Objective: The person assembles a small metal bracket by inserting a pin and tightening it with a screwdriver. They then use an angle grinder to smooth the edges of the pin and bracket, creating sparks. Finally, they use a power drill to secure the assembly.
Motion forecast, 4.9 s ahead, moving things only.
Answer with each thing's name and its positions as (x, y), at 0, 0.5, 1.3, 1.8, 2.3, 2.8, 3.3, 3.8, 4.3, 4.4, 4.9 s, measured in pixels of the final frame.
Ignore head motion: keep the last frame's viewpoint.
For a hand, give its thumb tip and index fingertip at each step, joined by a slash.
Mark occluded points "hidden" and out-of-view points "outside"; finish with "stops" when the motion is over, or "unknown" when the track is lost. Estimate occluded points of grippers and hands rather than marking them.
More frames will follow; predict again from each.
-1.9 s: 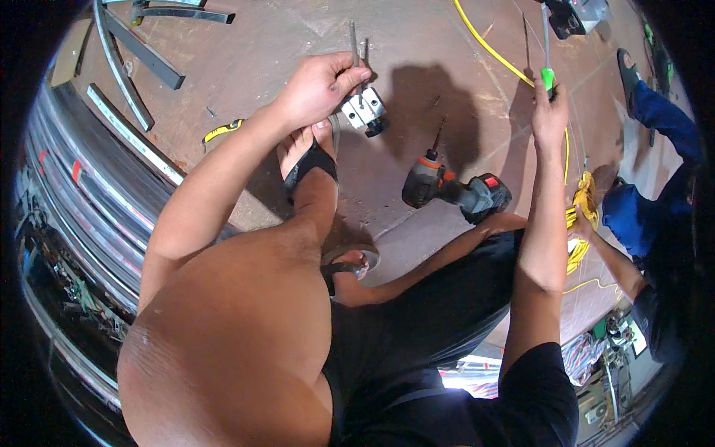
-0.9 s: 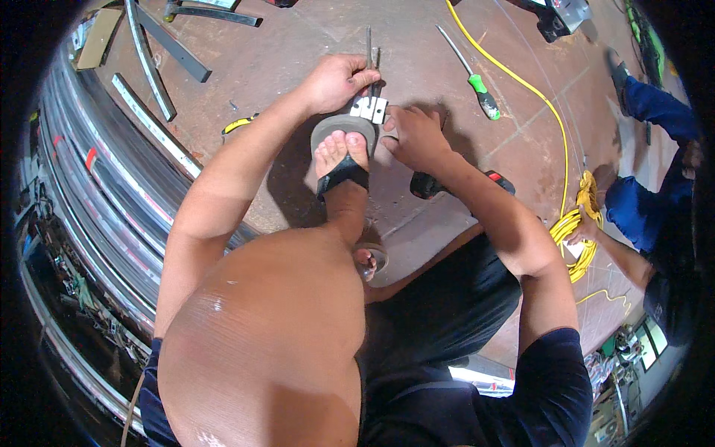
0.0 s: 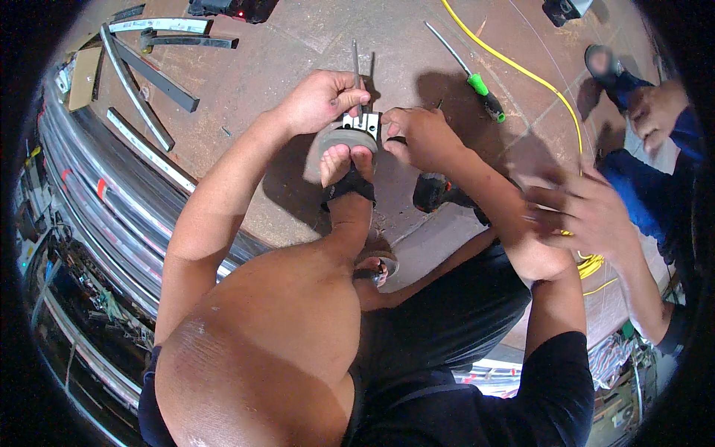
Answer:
long thin steel pin: (357, 78) (354, 75) (353, 79) (354, 78) (390, 96) (409, 118) (413, 115) (414, 112) (410, 113) stops
silver metal bracket block: (363, 121) (360, 122) (371, 120) (371, 120) (370, 125) (373, 133) (363, 128) (363, 127) (376, 132) (378, 130) (371, 125)
left hand: (368, 97)/(357, 105) (366, 95)/(356, 102) (365, 97)/(352, 103) (363, 95)/(351, 101) (386, 115)/(381, 108) (397, 133)/(395, 125) (399, 132)/(397, 122) (400, 130)/(401, 122) (398, 128)/(396, 120) (397, 124)/(390, 114) (391, 123)/(383, 115)
right hand: (393, 148)/(389, 126) (387, 141)/(384, 120) (384, 144)/(384, 121) (385, 143)/(385, 122) (389, 141)/(391, 124) (389, 141)/(395, 128) (389, 140)/(394, 123) (388, 141)/(396, 129) (387, 144)/(386, 128) (386, 144)/(383, 126) (426, 99)/(423, 104)

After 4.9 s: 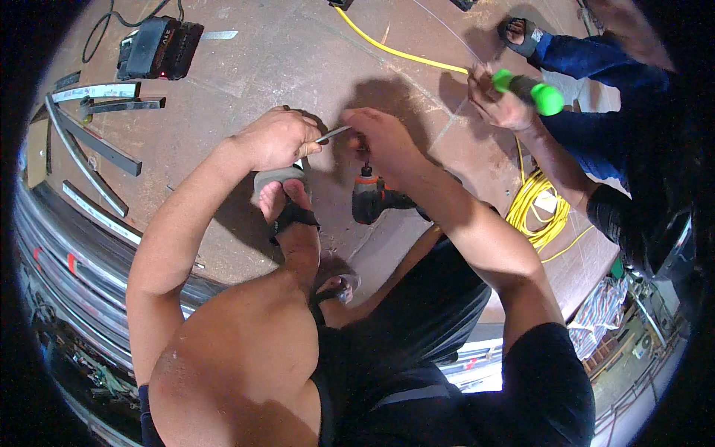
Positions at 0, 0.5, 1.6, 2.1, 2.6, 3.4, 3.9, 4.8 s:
long thin steel pin: (327, 136) (328, 136) (320, 137) (316, 139) (337, 125) (334, 125) (325, 126) (323, 124)
left hand: (314, 150)/(307, 143) (316, 150)/(308, 145) (271, 159)/(272, 149) (266, 133)/(270, 127) (339, 129)/(339, 130) (327, 129)/(324, 132) (310, 139)/(308, 141) (306, 138)/(303, 140)
right hand: (342, 120)/(341, 124) (354, 120)/(351, 121) (352, 116)/(352, 118) (349, 116)/(347, 118) (348, 115)/(347, 118) (422, 131)/(429, 113) (358, 141)/(368, 123) (349, 153)/(360, 133)

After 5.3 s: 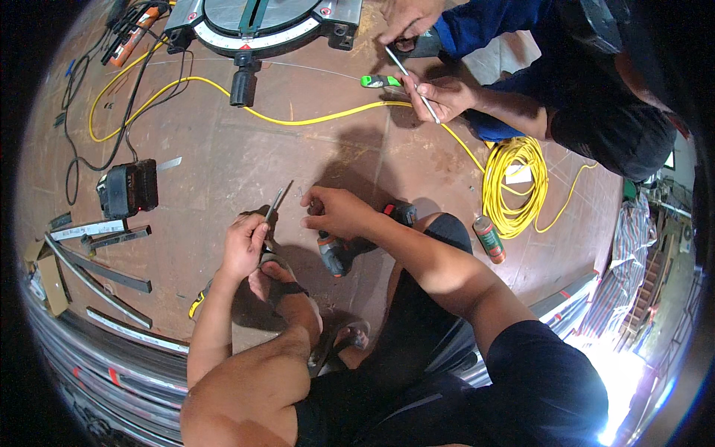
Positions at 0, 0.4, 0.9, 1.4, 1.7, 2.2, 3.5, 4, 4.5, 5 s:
long thin steel pin: (276, 207) (276, 207) (277, 208) (277, 209) (275, 211) (220, 215) hidden hidden hidden hidden
left hand: (265, 225)/(265, 226) (264, 225)/(264, 226) (269, 225)/(267, 228) (269, 225)/(268, 228) (268, 225)/(268, 227) (226, 222)/(233, 221) (256, 274)/(256, 259) (259, 275)/(254, 255) (255, 269)/(253, 256) (252, 265)/(249, 255)
right hand: (304, 224)/(309, 206) (303, 226)/(309, 207) (311, 222)/(312, 206) (306, 224)/(310, 206) (309, 224)/(311, 207) (307, 224)/(310, 209) (309, 224)/(309, 208) (306, 225)/(307, 207) (234, 368)/(208, 324) (278, 303)/(265, 268)

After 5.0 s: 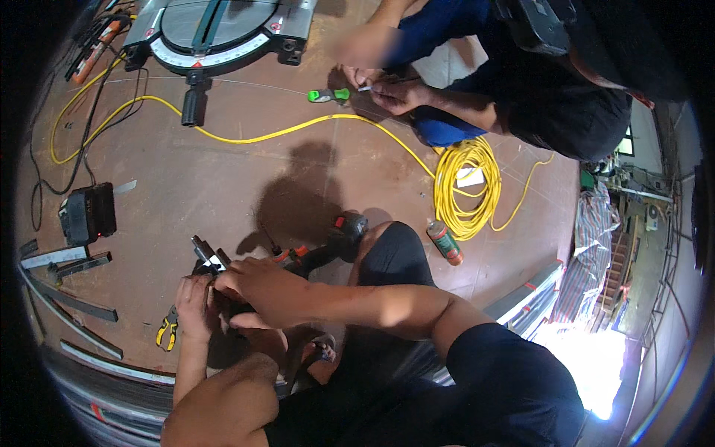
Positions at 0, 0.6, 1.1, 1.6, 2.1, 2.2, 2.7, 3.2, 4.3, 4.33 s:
long thin steel pin: hidden hidden hidden hidden hidden hidden (158, 281) (167, 280) (194, 287) (194, 287)
left hand: (211, 287)/(207, 277) (213, 281)/(211, 274) (215, 278)/(213, 274) (215, 279)/(213, 273) (215, 280)/(212, 272) (214, 279)/(213, 273) (177, 278)/(186, 278) (177, 278)/(187, 276) (212, 284)/(218, 279) (214, 285)/(220, 280)
right hand: (239, 324)/(223, 289) (246, 312)/(240, 289) (243, 312)/(239, 289) (243, 310)/(239, 287) (243, 311)/(237, 288) (244, 310)/(237, 287) (248, 308)/(235, 286) (250, 309)/(239, 288) (234, 284)/(233, 278) (235, 286)/(235, 281)

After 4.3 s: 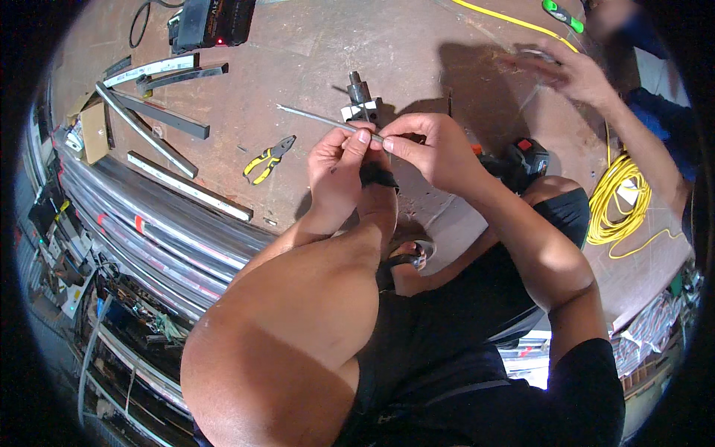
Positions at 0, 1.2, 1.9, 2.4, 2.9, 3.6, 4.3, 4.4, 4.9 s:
long thin steel pin: (331, 122) (302, 109) (188, 127) (155, 25) (162, 10) (162, 11) (159, 5) (154, 7) (192, 5)
left hand: (358, 130)/(368, 128) (341, 92)/(347, 85) (194, 129)/(193, 115) (158, 18)/(144, 16) outside/(152, 7) outside/(159, 6) outside/(149, 4) outside/(147, 5) (150, 0)/(156, 0)
right hand: (386, 142)/(386, 137) (523, 176)/(532, 155) (514, 139)/(530, 124) (541, 168)/(553, 147) unknown

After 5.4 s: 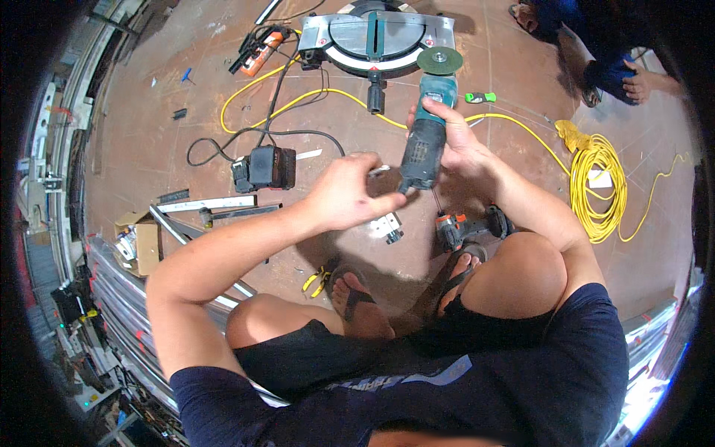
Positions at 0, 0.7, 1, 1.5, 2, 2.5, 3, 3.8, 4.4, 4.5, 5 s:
long thin steel pin: (374, 172) (419, 190) (413, 197) (409, 196) (356, 145) (349, 178) (348, 184) (432, 171) (441, 196) stops
teal corded angle grinder: (431, 117) (456, 144) (454, 146) (450, 154) (475, 177) (515, 224) (497, 239) (494, 242) (489, 242) stops
left hand: (394, 195)/(374, 175) (437, 216)/(411, 202) (433, 218)/(408, 203) (427, 222)/(407, 200) (355, 138)/(363, 145) (350, 178)/(343, 173) (349, 203)/(359, 197) (425, 179)/(426, 177) (437, 200)/(439, 201) (437, 201)/(438, 202) (434, 204)/(434, 205)
right hand: (424, 103)/(413, 109) (444, 129)/(437, 135) (442, 130)/(435, 135) (441, 139)/(429, 148) (469, 169)/(458, 176) (510, 224)/(500, 222) (494, 243)/(483, 240) (481, 246)/(481, 232) (467, 255)/(470, 236) (466, 256)/(468, 238) (463, 257)/(463, 241)

